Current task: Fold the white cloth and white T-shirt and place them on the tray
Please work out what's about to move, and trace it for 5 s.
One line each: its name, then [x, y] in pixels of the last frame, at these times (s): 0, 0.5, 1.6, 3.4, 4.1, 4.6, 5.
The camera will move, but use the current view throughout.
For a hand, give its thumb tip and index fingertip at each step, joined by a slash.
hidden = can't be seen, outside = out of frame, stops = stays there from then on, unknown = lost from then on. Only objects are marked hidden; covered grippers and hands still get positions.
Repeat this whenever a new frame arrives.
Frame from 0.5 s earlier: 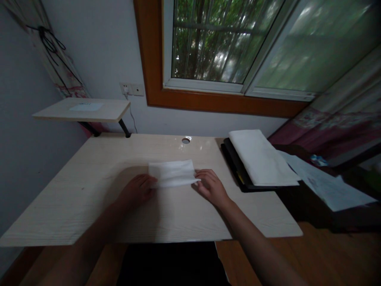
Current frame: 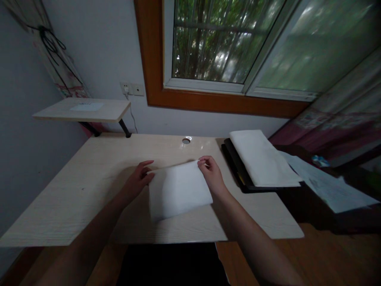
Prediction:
thin white cloth: [179, 189] [172, 187] [173, 185] [183, 182] [184, 184] stops
left hand: [153, 174]/[152, 163] [166, 181]/[169, 171] [144, 181]/[155, 171] [165, 209]/[176, 202] [165, 208]/[173, 206] [167, 215]/[182, 207] [168, 215]/[182, 207]
right hand: [199, 162]/[200, 161] [175, 175]/[173, 166] [195, 185]/[192, 178] unknown

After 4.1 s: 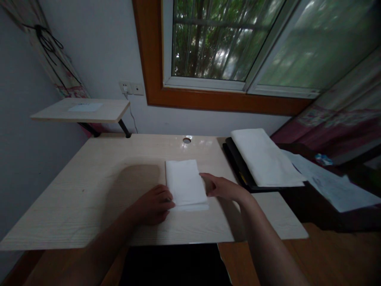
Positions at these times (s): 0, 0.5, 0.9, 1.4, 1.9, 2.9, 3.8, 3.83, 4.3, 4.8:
thin white cloth: [186, 185] [186, 186] [186, 186] [184, 181] [185, 183] [185, 183] [185, 183] [185, 183] [184, 182] [178, 181]
left hand: [166, 210]/[175, 208] [169, 217]/[184, 209] [169, 217]/[184, 209] [168, 200]/[181, 194] [165, 206]/[174, 203] [172, 174]/[176, 164] [165, 171]/[165, 159] [166, 172]/[166, 159] [173, 173]/[162, 155] unknown
right hand: [209, 193]/[199, 175] [179, 176]/[175, 167] [189, 166]/[190, 158] [187, 183]/[186, 170] [192, 196]/[190, 178] [187, 195]/[185, 179] [202, 190]/[199, 178] [201, 190]/[198, 177] [199, 188]/[196, 176] [193, 191]/[189, 179]

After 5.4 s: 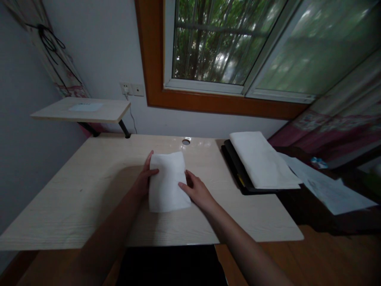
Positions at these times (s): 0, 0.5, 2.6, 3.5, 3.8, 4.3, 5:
thin white cloth: [169, 182] [171, 182] [264, 163] stops
left hand: [159, 170]/[151, 153] [159, 170]/[151, 153] [163, 171]/[166, 161] [164, 172]/[168, 163] [163, 172]/[167, 163] [163, 173]/[167, 163] [166, 192]/[170, 171]
right hand: [179, 184]/[182, 173] [178, 181]/[177, 173] [253, 144]/[252, 138] [246, 157]/[245, 147] [249, 162]/[248, 150] [251, 179]/[249, 166] [189, 195]/[185, 176]

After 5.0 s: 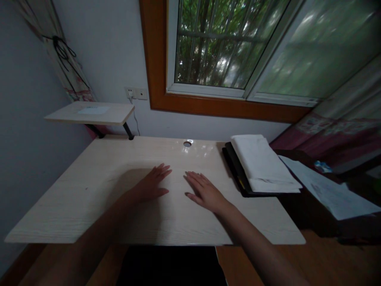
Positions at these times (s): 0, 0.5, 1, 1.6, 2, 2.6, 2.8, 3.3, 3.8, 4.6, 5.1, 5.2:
right hand: [189, 195]/[185, 177] [172, 196]/[171, 176] [172, 196]/[171, 177] unknown

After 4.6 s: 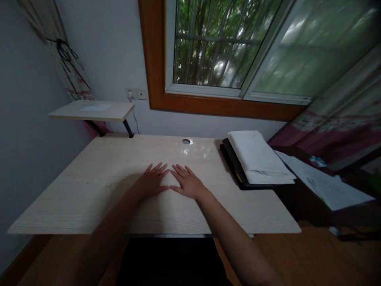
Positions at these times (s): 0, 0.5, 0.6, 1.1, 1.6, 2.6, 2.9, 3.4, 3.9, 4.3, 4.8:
thin white cloth: [261, 160] [261, 160] [261, 160] [261, 160] [257, 160] [173, 177] [170, 181] [164, 182] [171, 180] [183, 177] [184, 178]
left hand: [167, 188]/[169, 171] [167, 188]/[169, 171] [166, 186]/[169, 171] [158, 174]/[161, 176] [158, 175]/[161, 177] [151, 171]/[154, 171] [151, 167]/[153, 169] [152, 168]/[155, 165] [155, 170]/[158, 163] [163, 181]/[164, 173] [159, 176]/[160, 176]

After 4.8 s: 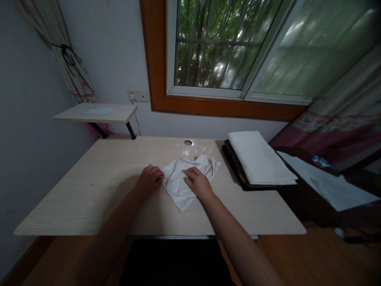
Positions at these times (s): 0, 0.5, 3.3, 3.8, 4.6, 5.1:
thin white cloth: [187, 179] [181, 173] [163, 169] [166, 171] [168, 171] [173, 174]
left hand: [163, 178]/[164, 178] [145, 165]/[146, 167] unknown
right hand: [186, 178]/[182, 172] [217, 166]/[216, 163] [203, 169]/[202, 169] [182, 184]/[177, 181] [178, 190]/[169, 186] [176, 190]/[173, 187]

